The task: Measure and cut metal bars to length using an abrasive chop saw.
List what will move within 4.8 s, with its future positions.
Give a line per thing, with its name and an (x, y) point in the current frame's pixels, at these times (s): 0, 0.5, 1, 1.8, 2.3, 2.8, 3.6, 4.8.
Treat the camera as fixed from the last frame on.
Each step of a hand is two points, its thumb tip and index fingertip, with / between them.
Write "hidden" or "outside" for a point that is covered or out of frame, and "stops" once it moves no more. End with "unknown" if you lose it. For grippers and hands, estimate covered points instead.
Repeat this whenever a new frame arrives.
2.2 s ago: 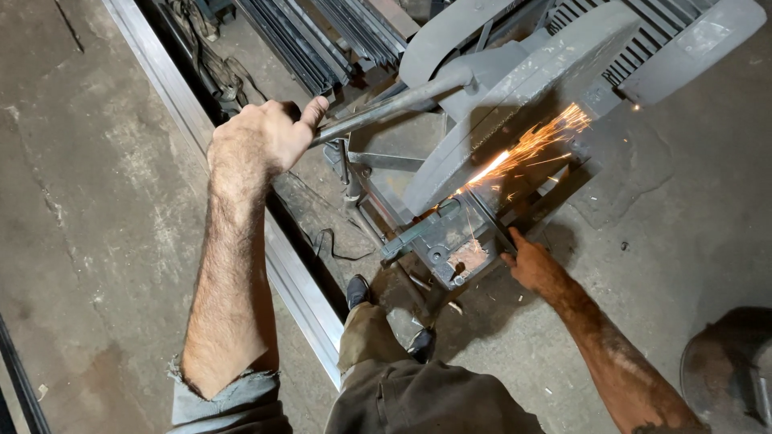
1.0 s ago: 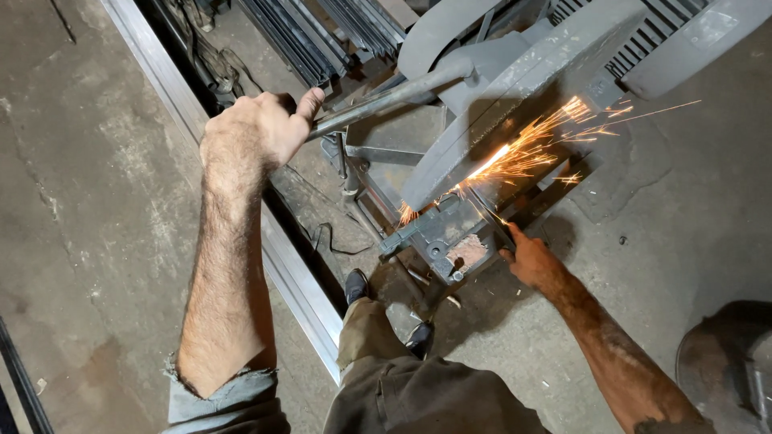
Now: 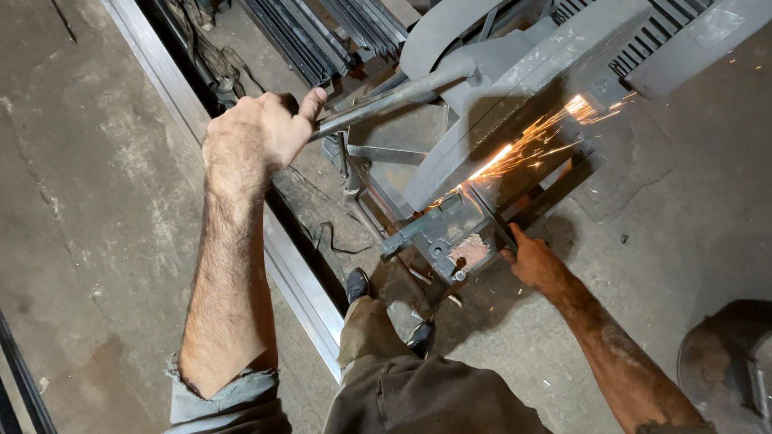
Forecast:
left hand: (319, 92)/(277, 134) (319, 92)/(277, 132) (321, 94)/(280, 133) (314, 94)/(271, 138) (315, 89)/(264, 125) (320, 89)/(267, 126) (316, 92)/(269, 129) (316, 88)/(269, 138)

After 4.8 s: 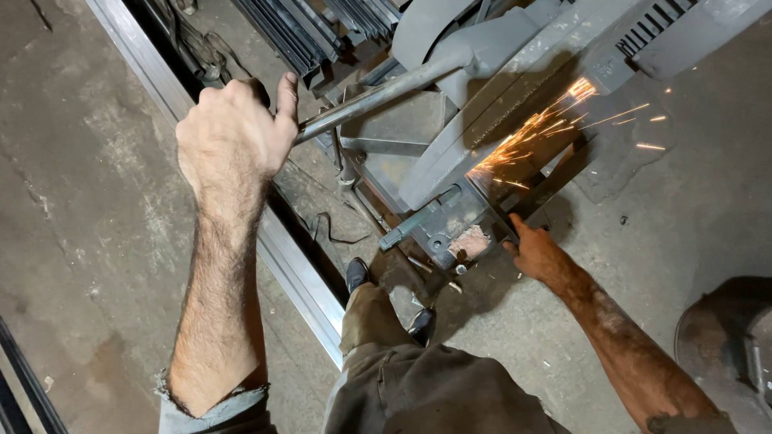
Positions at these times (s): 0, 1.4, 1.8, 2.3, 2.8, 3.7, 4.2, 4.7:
left hand: (288, 78)/(243, 134) (283, 82)/(250, 146) (283, 80)/(248, 140) (284, 82)/(252, 147) (285, 81)/(251, 143) (288, 84)/(241, 133) (275, 93)/(248, 138) (271, 86)/(247, 129)

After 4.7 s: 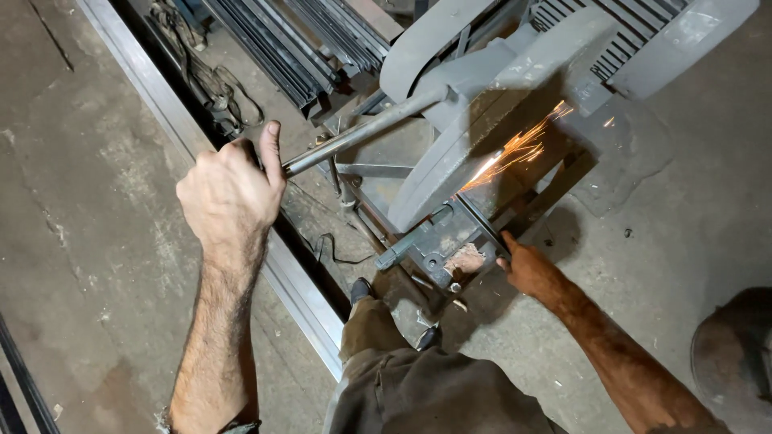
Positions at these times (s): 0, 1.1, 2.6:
left hand: (271, 124)/(251, 161) (264, 123)/(247, 154) (255, 145)/(242, 158)

